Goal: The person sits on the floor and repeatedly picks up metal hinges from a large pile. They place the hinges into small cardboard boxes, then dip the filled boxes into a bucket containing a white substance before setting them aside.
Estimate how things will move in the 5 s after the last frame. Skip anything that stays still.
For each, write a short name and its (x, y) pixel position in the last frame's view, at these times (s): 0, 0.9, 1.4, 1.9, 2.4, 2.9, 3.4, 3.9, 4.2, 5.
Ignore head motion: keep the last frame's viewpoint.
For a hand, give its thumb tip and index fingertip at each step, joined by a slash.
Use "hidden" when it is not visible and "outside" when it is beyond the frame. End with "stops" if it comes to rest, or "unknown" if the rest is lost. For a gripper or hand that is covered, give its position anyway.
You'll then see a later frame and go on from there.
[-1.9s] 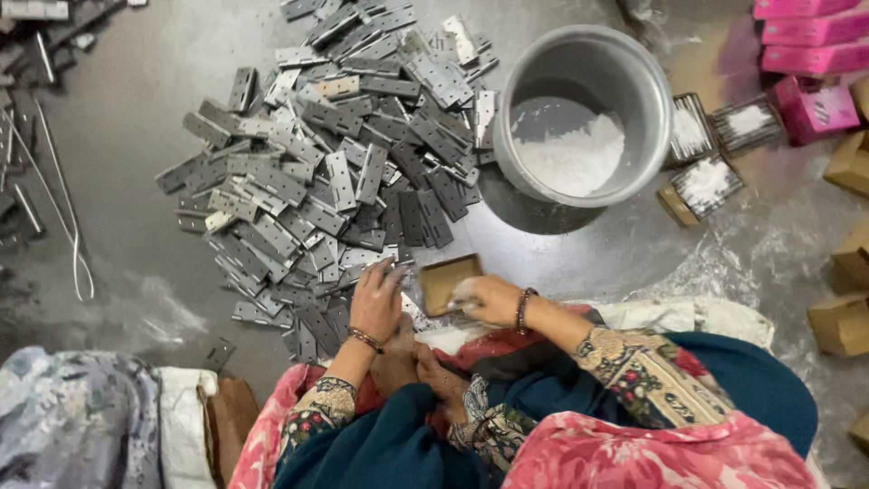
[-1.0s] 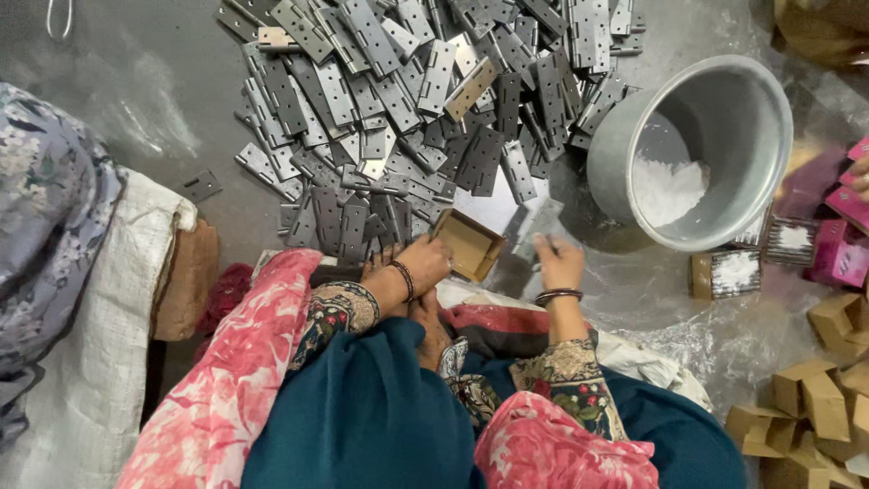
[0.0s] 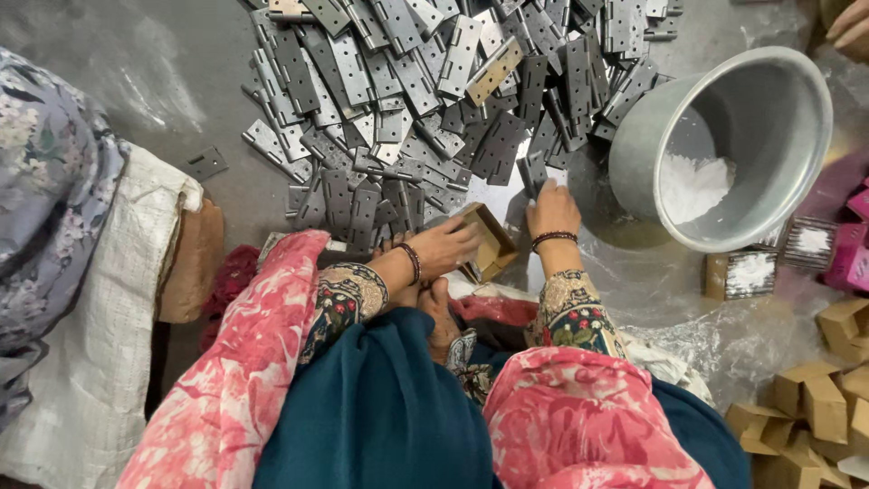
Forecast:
metal hinge: (532, 173) (471, 240) hidden hidden hidden hidden hidden hidden hidden hidden
metal hinge: (500, 148) (500, 148) (500, 148) (498, 148) (552, 209) (482, 251) hidden hidden hidden hidden
metal hinge: hidden hidden hidden hidden (494, 148) (494, 148) (514, 180) (551, 230) (477, 231) hidden
bunch of metal hinges: hidden hidden hidden hidden hidden hidden hidden (570, 110) (570, 110) (565, 90)
left hand: (456, 258)/(474, 244) (453, 256)/(459, 250) (453, 260)/(467, 249) (453, 257)/(457, 248) (455, 256)/(454, 249) (454, 256)/(476, 240) (455, 253)/(463, 243) (455, 252)/(463, 234) (452, 257)/(460, 241) (455, 255)/(472, 239)
right hand: (534, 205)/(549, 191) (482, 263)/(488, 263) (474, 271)/(476, 271) (490, 169)/(526, 133) (544, 233)/(547, 228) (495, 246)/(490, 241) (526, 198)/(528, 175) (553, 233)/(552, 231) (489, 244)/(499, 237) (551, 130)/(587, 59)

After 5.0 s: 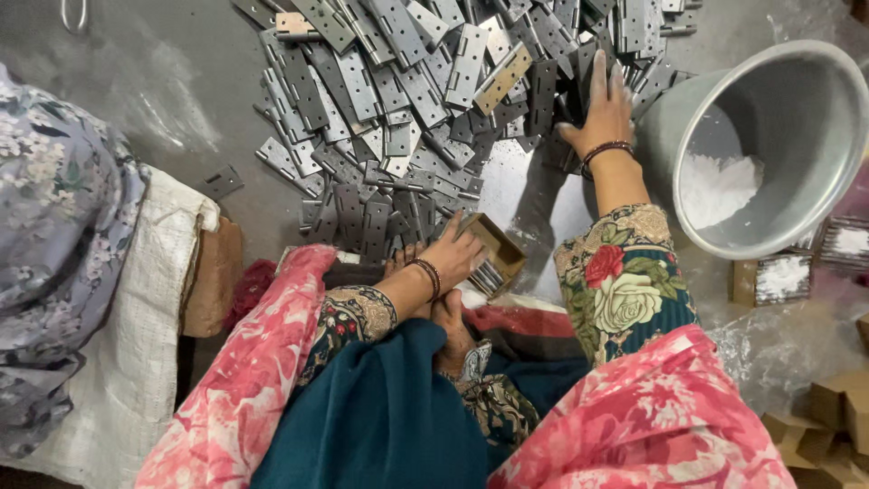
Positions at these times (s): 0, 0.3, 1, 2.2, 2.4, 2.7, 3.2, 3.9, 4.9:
bunch of metal hinges: (581, 92) (581, 121) (559, 169) stops
metal hinge: hidden hidden (554, 228) (514, 260) hidden hidden hidden hidden hidden
metal hinge: hidden hidden (583, 209) (584, 232) (584, 224) (566, 245) (493, 241) hidden hidden
right hand: (567, 133)/(604, 59) (565, 176)/(575, 122) (548, 254)/(568, 231) (524, 253)/(523, 243) (571, 241)/(595, 220) (558, 262)/(569, 255) (503, 264)/(500, 254) (557, 255)/(589, 233) (532, 243)/(545, 233)

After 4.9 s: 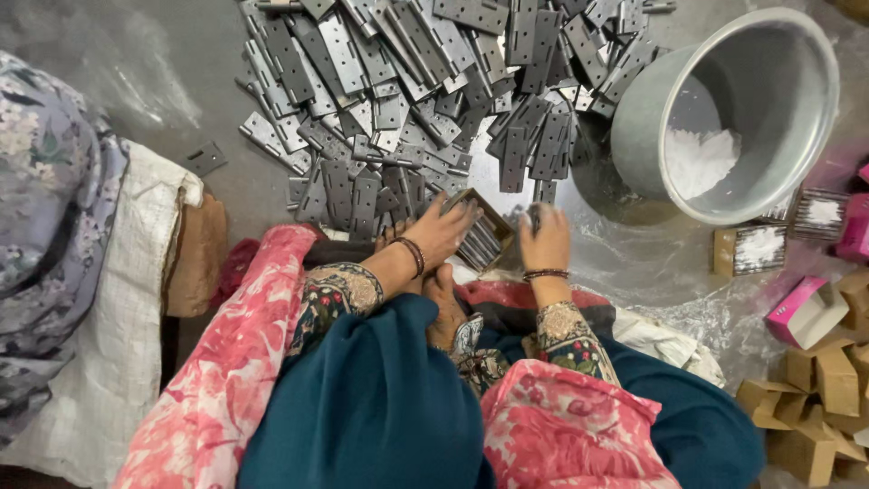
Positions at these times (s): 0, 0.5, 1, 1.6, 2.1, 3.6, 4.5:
metal hinge: (542, 200) (576, 244) (478, 223) hidden hidden hidden hidden
metal hinge: (513, 159) (513, 159) (513, 159) (505, 170) (506, 180) (479, 211) (477, 208)
left hand: (454, 241)/(477, 212) (455, 241)/(476, 214) (457, 244)/(478, 216) (456, 240)/(480, 210) (450, 234)/(476, 200) (440, 232)/(461, 186) (470, 205)/(463, 190)
right hand: (517, 220)/(528, 210) (565, 245)/(575, 247) (492, 233)/(492, 231) (506, 184)/(526, 171) (500, 201)/(518, 197) (499, 237)/(496, 214) (496, 233)/(494, 211)

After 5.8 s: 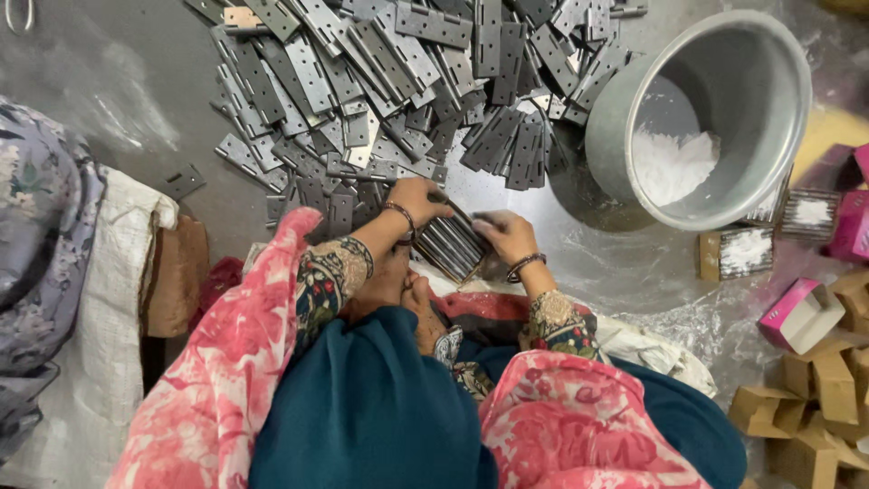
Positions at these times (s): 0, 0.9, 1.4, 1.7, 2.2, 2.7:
metal hinge: (523, 155) (510, 197) (455, 218) (459, 214) (488, 202) (474, 220)
right hand: (481, 224)/(483, 212) (499, 228)/(518, 203) (462, 236)/(485, 195) (464, 235)/(486, 193) (471, 231)/(496, 191) (466, 254)/(491, 214)

